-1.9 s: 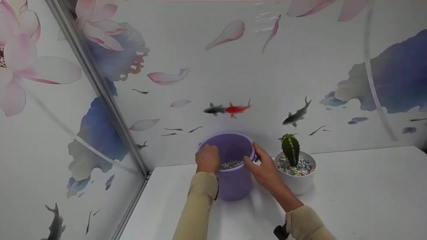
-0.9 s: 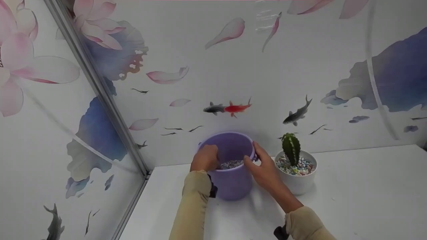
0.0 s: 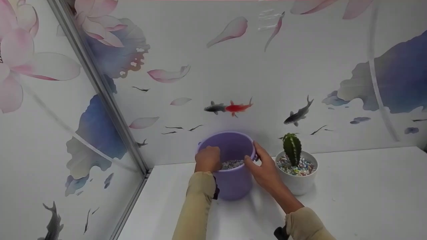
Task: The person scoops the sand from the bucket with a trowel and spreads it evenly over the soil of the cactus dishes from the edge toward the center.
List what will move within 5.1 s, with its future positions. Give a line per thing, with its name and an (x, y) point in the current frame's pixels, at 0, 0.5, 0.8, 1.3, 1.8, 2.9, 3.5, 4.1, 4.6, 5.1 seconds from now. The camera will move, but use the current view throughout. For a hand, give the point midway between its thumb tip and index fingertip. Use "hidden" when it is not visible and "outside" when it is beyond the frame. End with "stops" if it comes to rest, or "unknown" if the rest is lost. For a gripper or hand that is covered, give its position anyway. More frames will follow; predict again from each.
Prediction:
small light blue trowel: hidden hidden hidden hidden (229, 162) (231, 159) (230, 157) (229, 154) (227, 152) (227, 150)

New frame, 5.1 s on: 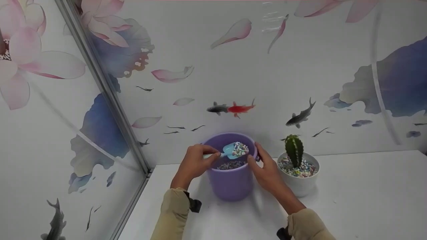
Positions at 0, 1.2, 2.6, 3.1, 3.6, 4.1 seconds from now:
small light blue trowel: (229, 151) (232, 152) (250, 155) (256, 157) (259, 158) (264, 160)
left hand: (223, 155) (226, 156) (241, 159) (247, 160) (250, 161) (255, 163)
right hand: (255, 149) (256, 151) (298, 167) (312, 161) (309, 165) (308, 167)

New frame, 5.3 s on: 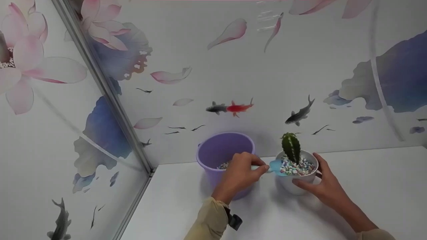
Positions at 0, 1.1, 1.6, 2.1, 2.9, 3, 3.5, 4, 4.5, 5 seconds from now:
small light blue trowel: (276, 167) (282, 171) stops
left hand: (271, 167) (278, 169) (280, 168) (279, 169) (278, 168) (279, 168) stops
right hand: (306, 166) (303, 168) (303, 169) (300, 170) stops

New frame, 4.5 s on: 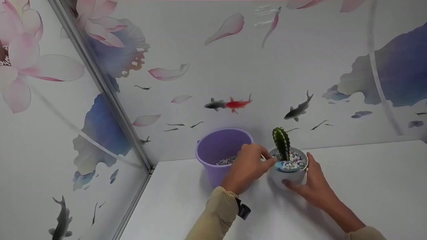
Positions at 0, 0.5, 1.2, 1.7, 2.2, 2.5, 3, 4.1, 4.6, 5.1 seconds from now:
small light blue trowel: (280, 165) (282, 165) (285, 166) (288, 164) (286, 163) (284, 163) (277, 166) (263, 159) (262, 154) (258, 150)
left hand: (277, 162) (279, 161) (281, 159) (278, 159) (276, 158) (277, 162) (272, 168) (258, 160) (256, 157) (253, 154)

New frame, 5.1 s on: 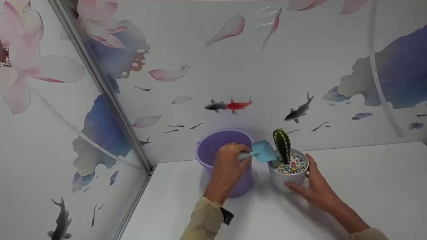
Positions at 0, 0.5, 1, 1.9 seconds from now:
small light blue trowel: (259, 152) (256, 149) (246, 145) hidden
left hand: (253, 156) (249, 153) (240, 151) unknown

